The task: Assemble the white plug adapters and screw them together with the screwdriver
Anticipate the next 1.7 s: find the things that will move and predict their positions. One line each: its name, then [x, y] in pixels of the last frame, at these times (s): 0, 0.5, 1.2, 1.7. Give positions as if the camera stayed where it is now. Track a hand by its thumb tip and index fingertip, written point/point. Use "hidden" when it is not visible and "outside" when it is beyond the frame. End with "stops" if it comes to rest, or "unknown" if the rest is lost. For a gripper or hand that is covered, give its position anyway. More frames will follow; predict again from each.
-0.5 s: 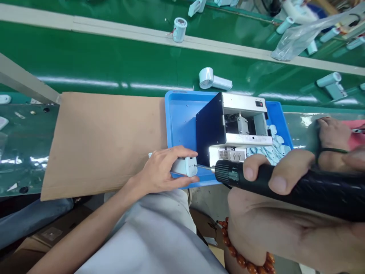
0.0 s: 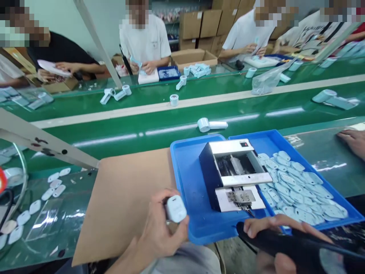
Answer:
white plug adapter body: [175, 209] [136, 133] [147, 135] [147, 135]
black electric screwdriver: [302, 250] [295, 243] [287, 235] [287, 234]
left hand: [182, 212]/[173, 192] [149, 135]/[150, 129] [157, 192]/[159, 176] [162, 195]/[163, 177]

